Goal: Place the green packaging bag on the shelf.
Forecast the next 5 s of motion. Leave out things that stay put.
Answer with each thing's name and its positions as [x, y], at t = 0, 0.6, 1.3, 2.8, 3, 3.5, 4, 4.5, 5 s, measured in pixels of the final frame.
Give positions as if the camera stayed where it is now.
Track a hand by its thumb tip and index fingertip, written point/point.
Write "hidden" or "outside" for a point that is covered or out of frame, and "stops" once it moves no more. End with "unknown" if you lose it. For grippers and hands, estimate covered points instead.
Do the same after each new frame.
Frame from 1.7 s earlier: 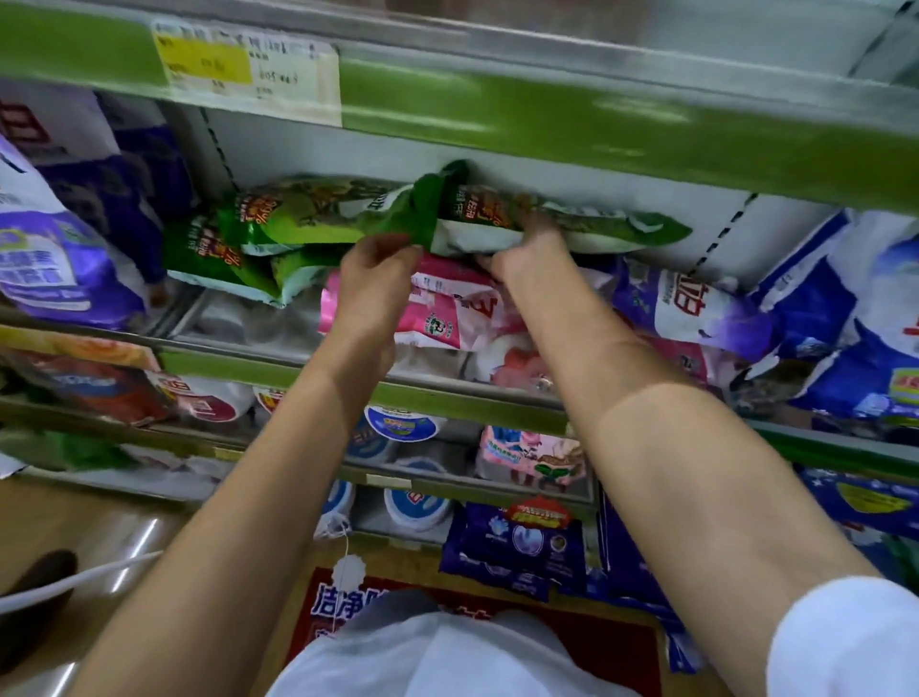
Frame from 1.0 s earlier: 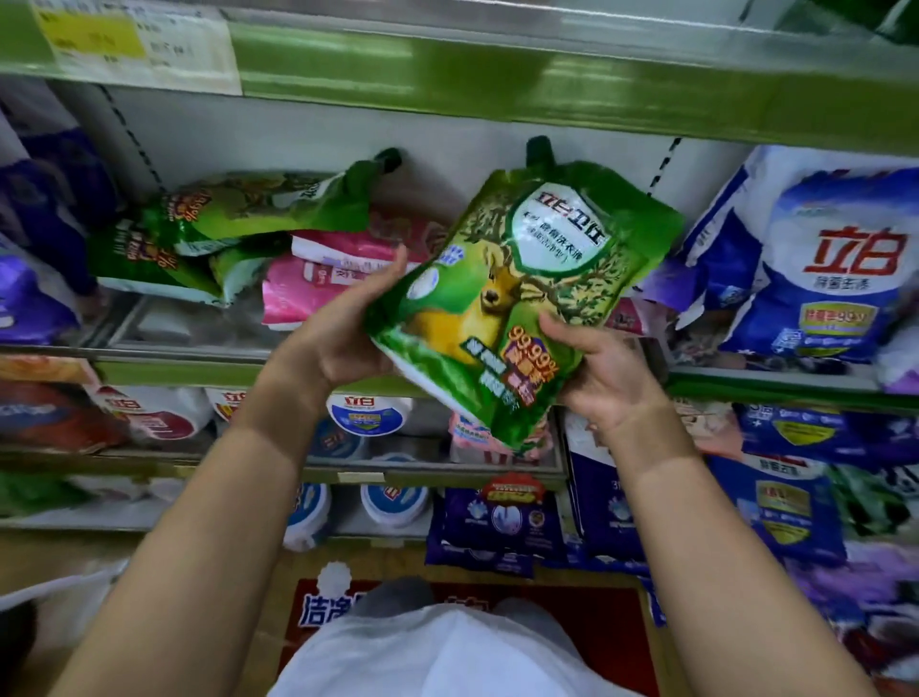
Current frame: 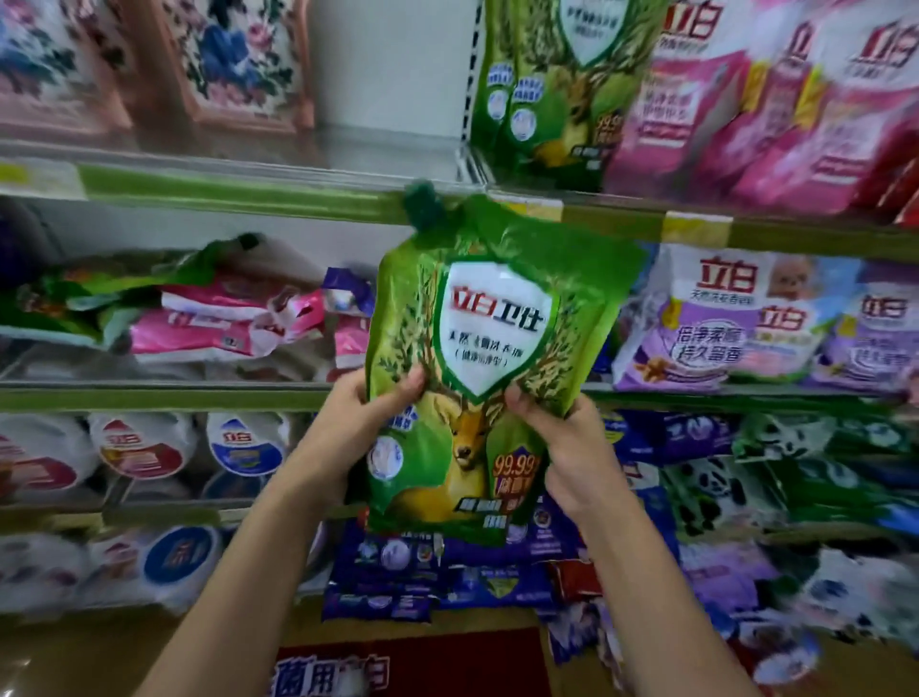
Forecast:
green detergent pouch with deer: [484, 366] outside [606, 35] [613, 33] stops
green detergent pouch with deer: [141, 273] [141, 273] [141, 273] [141, 273] [141, 273] [141, 273] [141, 265] [203, 284] [220, 306]
left hand: [427, 377]/[436, 388] [579, 119]/[563, 35] [576, 129]/[547, 98] [275, 299]/[298, 302] [174, 317]/[192, 315] [46, 287]/[53, 283] [23, 288]/[32, 288] [109, 272]/[106, 282] [164, 320]/[165, 314]
right hand: [506, 397]/[503, 376] [665, 4]/outside [642, 73]/[615, 97] [405, 281]/[410, 266] [309, 305]/[317, 297] [112, 279]/[117, 292] [133, 262]/[120, 268] [232, 274]/[225, 276] [242, 300]/[251, 302]

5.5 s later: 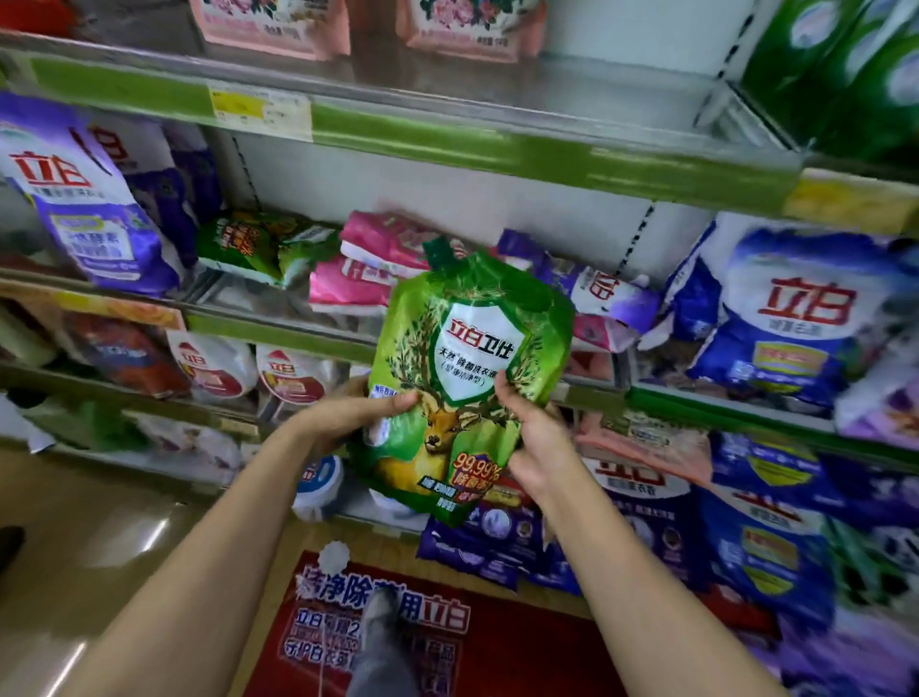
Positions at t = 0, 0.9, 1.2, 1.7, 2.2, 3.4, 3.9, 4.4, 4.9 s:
green detergent pouch with deer: [459, 381] outside outside outside outside [635, 9] stops
green detergent pouch with deer: [263, 246] [263, 246] [263, 246] [263, 246] [263, 246] [263, 246] [263, 246] [274, 237] [258, 209]
left hand: [421, 402]/[411, 386] outside outside [613, 84]/outside [633, 57]/outside [327, 252]/[306, 237] [204, 275]/[201, 265] [193, 249]/[196, 242] [198, 198]/[203, 194]
right hand: [487, 378]/[490, 375] outside outside outside outside [393, 205]/[399, 192] [290, 285]/[283, 285] [265, 243]/[298, 262] [279, 205]/[283, 205]

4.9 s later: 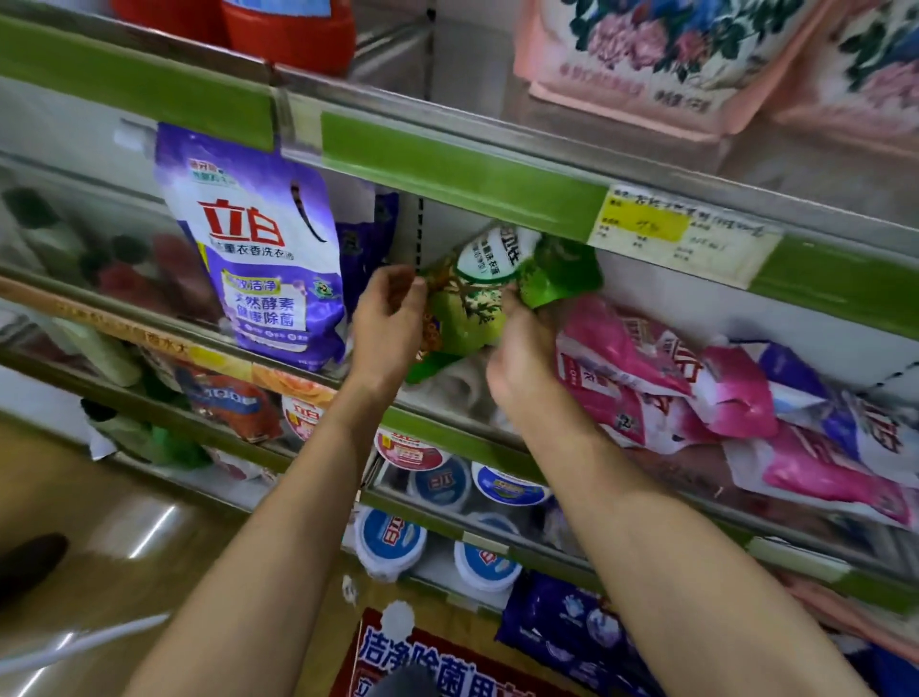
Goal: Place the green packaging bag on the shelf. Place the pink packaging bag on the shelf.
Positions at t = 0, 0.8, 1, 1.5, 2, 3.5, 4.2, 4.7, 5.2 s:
green detergent pouch with deer: [481, 295] [506, 326] [504, 342] [605, 508] outside outside outside stops
left hand: [417, 277]/[415, 268] [478, 318]/[464, 314] [477, 338]/[464, 335] [583, 559]/[529, 510] unknown
right hand: [498, 287]/[500, 285] [526, 336]/[543, 311] [539, 350]/[549, 326] [676, 548]/[666, 511] unknown

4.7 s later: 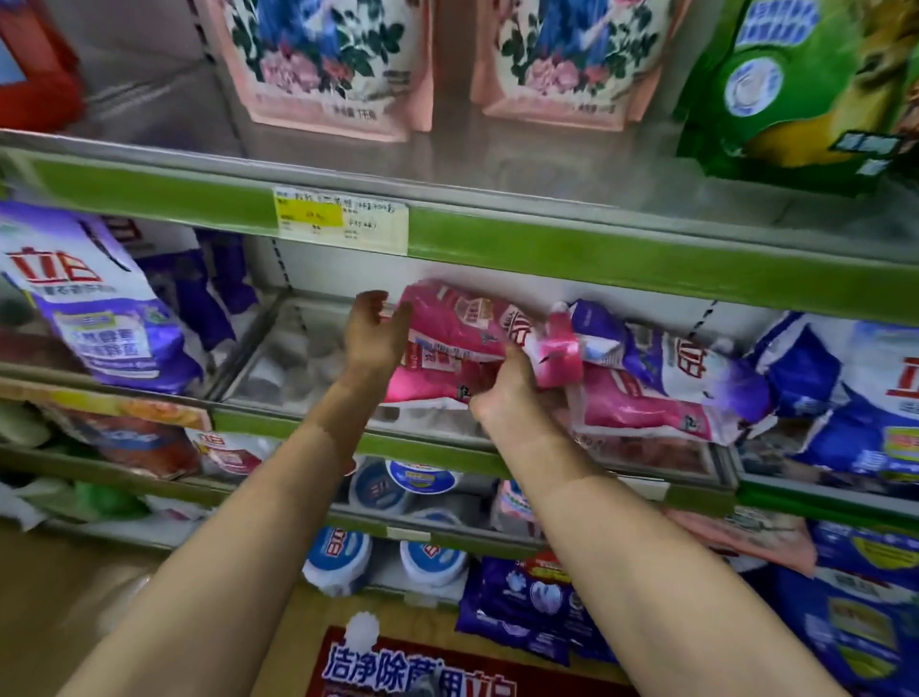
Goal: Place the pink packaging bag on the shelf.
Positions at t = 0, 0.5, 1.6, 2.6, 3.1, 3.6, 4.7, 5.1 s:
pink detergent pouch: [488, 328] [498, 329] [555, 390] outside outside hidden outside outside
left hand: [409, 297]/[386, 294] [410, 313]/[419, 319] [504, 336]/[507, 383] [867, 655]/[794, 635] outside unknown
right hand: [482, 320]/[473, 326] [480, 322]/[485, 327] [576, 403]/[567, 379] outside unknown

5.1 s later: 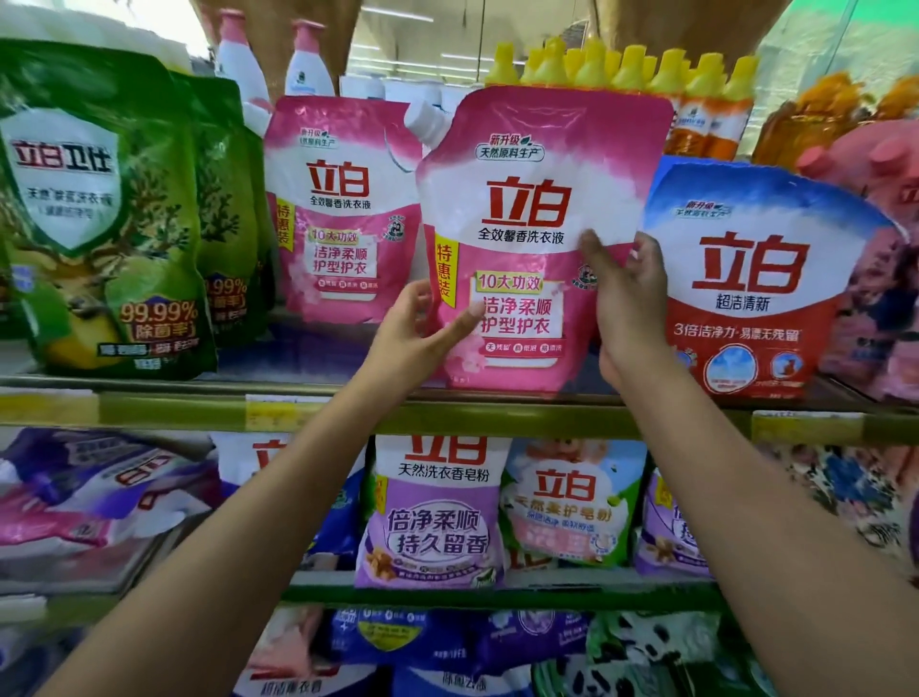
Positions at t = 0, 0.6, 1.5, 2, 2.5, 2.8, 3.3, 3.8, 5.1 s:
left hand: [480, 308]/[459, 290] outside outside outside outside outside outside outside outside
right hand: [578, 235]/[598, 237] [122, 468]/[153, 430] outside outside outside outside outside outside outside

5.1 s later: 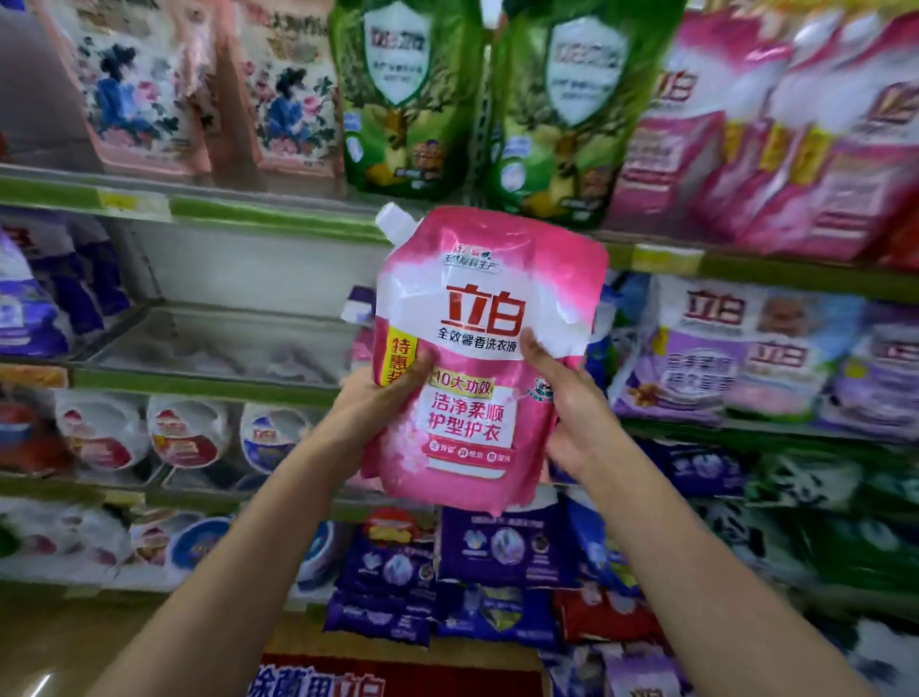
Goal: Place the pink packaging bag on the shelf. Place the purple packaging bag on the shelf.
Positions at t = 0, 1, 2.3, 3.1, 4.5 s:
pink detergent pouch: [478, 359] [757, 93] [701, 115] [707, 110] hidden
purple detergent pouch: [359, 305] [359, 305] [359, 305] [359, 305] [417, 313]
left hand: [439, 359]/[441, 383] [728, 92]/[706, 109] [671, 203]/[633, 132] [662, 205]/[677, 124] [369, 282]/[338, 289]
right hand: [513, 338]/[508, 342] [799, 80]/[779, 107] [718, 116]/[744, 125] [707, 168]/[740, 128] [417, 321]/[407, 322]

